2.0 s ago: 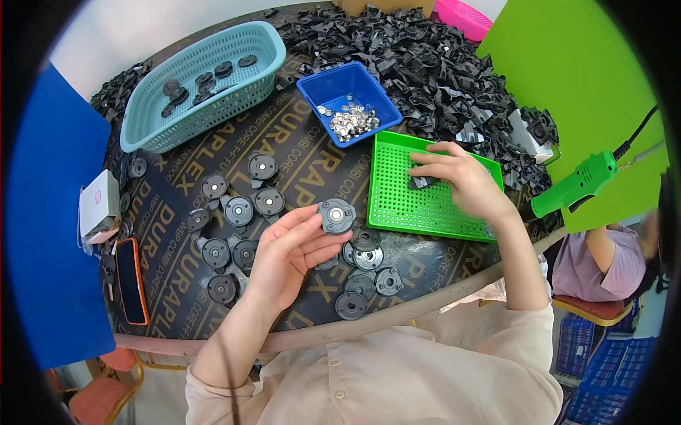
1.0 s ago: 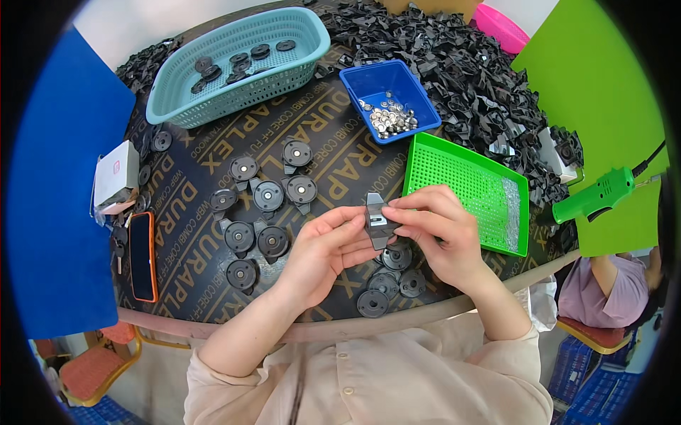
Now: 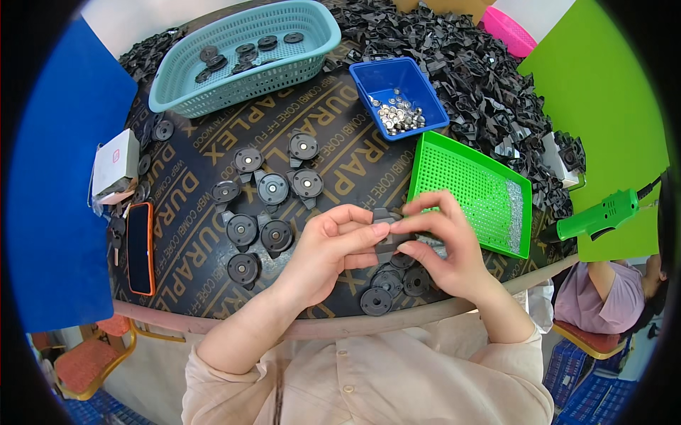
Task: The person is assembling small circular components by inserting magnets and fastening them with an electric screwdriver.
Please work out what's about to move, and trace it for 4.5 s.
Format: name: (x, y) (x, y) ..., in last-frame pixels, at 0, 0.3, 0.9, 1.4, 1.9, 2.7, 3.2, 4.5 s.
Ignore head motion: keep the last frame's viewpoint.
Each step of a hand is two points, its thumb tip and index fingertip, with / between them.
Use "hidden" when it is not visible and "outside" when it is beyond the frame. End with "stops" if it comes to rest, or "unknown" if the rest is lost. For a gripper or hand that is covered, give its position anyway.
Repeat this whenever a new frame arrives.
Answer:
round black plastic disc: (387, 232) (386, 238) (340, 155) stops
round black plastic disc: hidden hidden (354, 228) (366, 217) (381, 203) (369, 211) (379, 212) (315, 282)
black plastic clip: (384, 234) (372, 244) (355, 203) (342, 171) stops
small silver magnet: hidden hidden hidden hidden (394, 104) (370, 210) hidden (313, 284)
left hand: (378, 224)/(379, 221) (387, 250)/(383, 236) (336, 178)/(336, 171) (372, 233)/(369, 218) (361, 190)/(372, 191) (345, 198)/(364, 202) (357, 201)/(371, 194) (309, 308)/(325, 289)
right hand: (401, 246)/(397, 225) (399, 256)/(396, 231) (383, 124)/(382, 115) (388, 111)/(391, 100) (392, 101)/(395, 97) (408, 161)/(414, 153) (473, 105)/(466, 94) (390, 125)/(383, 105)

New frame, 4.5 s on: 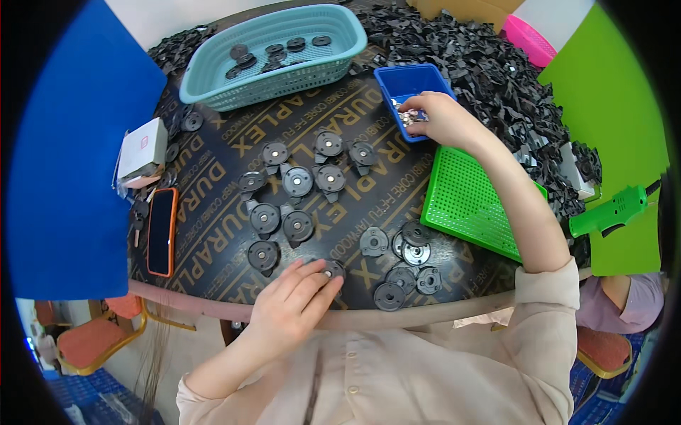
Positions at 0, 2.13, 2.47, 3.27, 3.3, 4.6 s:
round black plastic disc: (331, 271) (307, 262) stops
round black plastic disc: (373, 241) (400, 244) (392, 250) (408, 255) (408, 255) (361, 253)
black plastic clip: hidden hidden (483, 99) (416, 255) (416, 255) (351, 259)
small silver magnet: (329, 273) hidden hidden (308, 266) (308, 266) hidden
left hand: (323, 297)/(340, 279) (372, 236)/(394, 238) (366, 243)/(387, 242) (381, 244)/(409, 246) (380, 243)/(409, 247) (355, 266)/(362, 237)
right hand: (411, 128)/(404, 109) (482, 114)/(485, 103) (488, 110)/(483, 91) (427, 261)/(437, 244) (427, 262)/(435, 246) (414, 208)/(412, 179)

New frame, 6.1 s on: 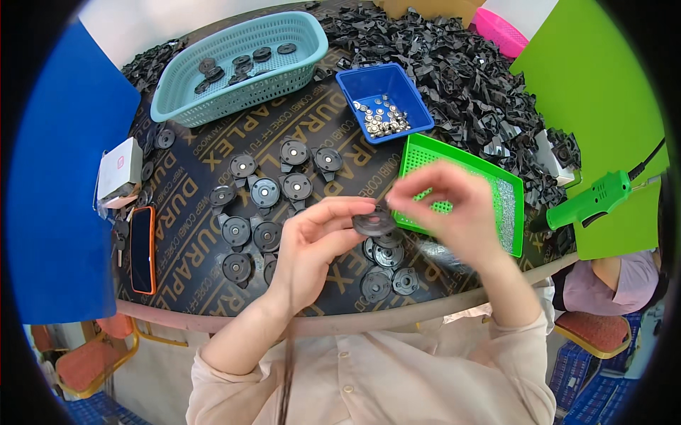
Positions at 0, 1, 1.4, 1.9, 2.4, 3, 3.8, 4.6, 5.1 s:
round black plastic disc: (373, 221) (373, 228) (379, 254) (380, 239) (376, 234) (375, 239) (339, 189) stops
round black plastic disc: (388, 238) (388, 238) (388, 238) (388, 238) (388, 238) (388, 238) (388, 238) (382, 223) (378, 213)
black plastic clip: hidden hidden hidden (490, 129) (435, 201) (376, 239) hidden (346, 205) (346, 205)
small silver magnet: (387, 201) (373, 226) (381, 252) (381, 239) (377, 233) hidden hidden (340, 190) (340, 190)
left hand: (358, 228)/(367, 203) (348, 222)/(364, 215) (356, 230)/(373, 235) (357, 227)/(369, 232) (352, 224)/(363, 228) (352, 224)/(366, 230) (343, 221)/(351, 198) (382, 257)/(381, 244) (365, 209)/(368, 201)
right hand: (395, 206)/(398, 191) (377, 248)/(381, 199) (406, 280)/(376, 182) (504, 123)/(495, 116) (440, 182)/(442, 176) (388, 239)/(382, 230) (374, 130)/(364, 112) (377, 120)/(374, 112) (390, 112)/(393, 109)

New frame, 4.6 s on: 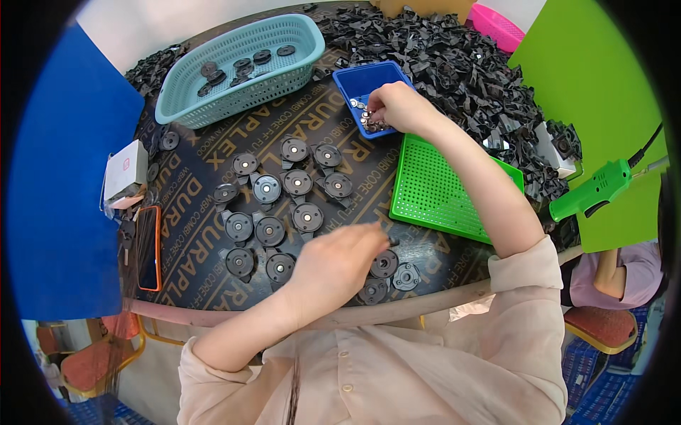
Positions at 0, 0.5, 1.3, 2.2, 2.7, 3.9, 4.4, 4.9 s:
round black plastic disc: (379, 215) (374, 207) (367, 212) (372, 220) (373, 219) (378, 230) stops
black plastic clip: hidden hidden hidden (471, 115) (443, 188) (375, 228) stops
small silver magnet: hidden (381, 108) (368, 207) (372, 219) (373, 219) hidden hidden hidden
left hand: (380, 249)/(379, 237) (361, 202)/(365, 195) (361, 217)/(352, 179) (352, 213)/(366, 209) (350, 213)/(364, 209) (353, 213)/(370, 211) (357, 218)/(375, 217) (356, 216)/(375, 216)
right hand: (373, 117)/(370, 110) (385, 109)/(388, 106) (372, 209)/(375, 206) (482, 121)/(471, 113) (455, 182)/(441, 184) (406, 241)/(390, 216) (400, 240)/(386, 227) (404, 236)/(391, 224)

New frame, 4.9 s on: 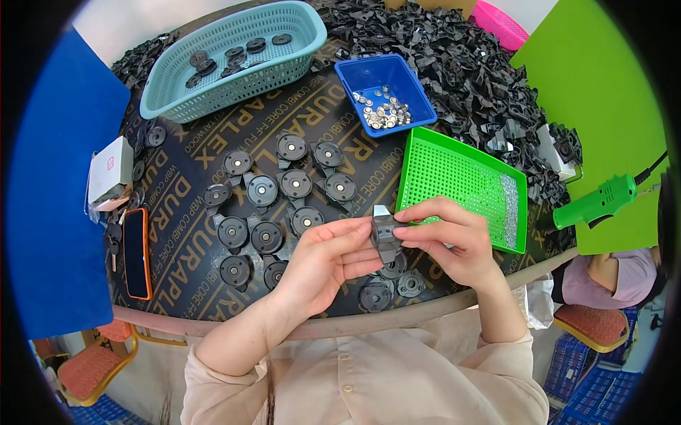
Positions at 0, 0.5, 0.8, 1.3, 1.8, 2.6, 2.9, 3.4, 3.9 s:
round black plastic disc: (386, 234) (348, 244) (184, 235) (199, 246) stops
round black plastic disc: (393, 266) (393, 266) (393, 266) (393, 266) (388, 255) (382, 238) (382, 255) (385, 239) (385, 237)
round black plastic disc: (374, 262) (374, 262) (374, 262) (374, 262) (394, 247) hidden hidden hidden hidden
black plastic clip: (384, 234) (340, 251) (175, 259) (198, 265) stops
small silver magnet: hidden hidden (184, 235) (198, 246) stops
left hand: (362, 222)/(380, 221) (334, 256)/(328, 231) (182, 259)/(182, 245) (257, 286)/(274, 265) (361, 277)/(394, 247) (360, 205)/(369, 203) (377, 229)/(390, 232) (377, 232)/(386, 231) (382, 234)/(389, 229)
right hand: (412, 243)/(400, 232) (410, 194)/(404, 176) (378, 121)/(372, 106) (382, 111)/(381, 101) (420, 105)/(401, 92) (385, 234)/(381, 204) (383, 248)/(371, 210) (492, 127)/(503, 125) (498, 127)/(499, 116)

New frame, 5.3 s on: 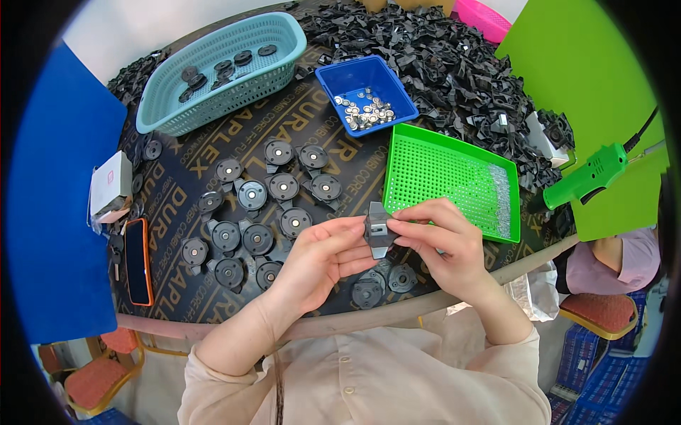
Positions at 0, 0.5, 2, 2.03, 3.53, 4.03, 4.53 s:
round black plastic disc: (380, 228) (381, 233) (325, 272) (323, 271) hidden hidden hidden
round black plastic disc: (367, 293) (367, 293) (367, 293) (367, 293) (358, 250) (349, 256) (350, 261)
black plastic clip: hidden hidden hidden hidden hidden (462, 111) (443, 192)
left hand: (354, 225)/(371, 219) (359, 227)/(372, 224) (317, 302)/(328, 290) (314, 301)/(326, 288) (333, 250)/(353, 237) (320, 256)/(344, 245) (336, 259)/(348, 247)
right hand: (405, 241)/(397, 222) (403, 245)/(395, 230) (381, 123)/(376, 107) (375, 122)/(369, 104) (381, 258)/(371, 244) (460, 123)/(454, 107) (452, 184)/(436, 179)

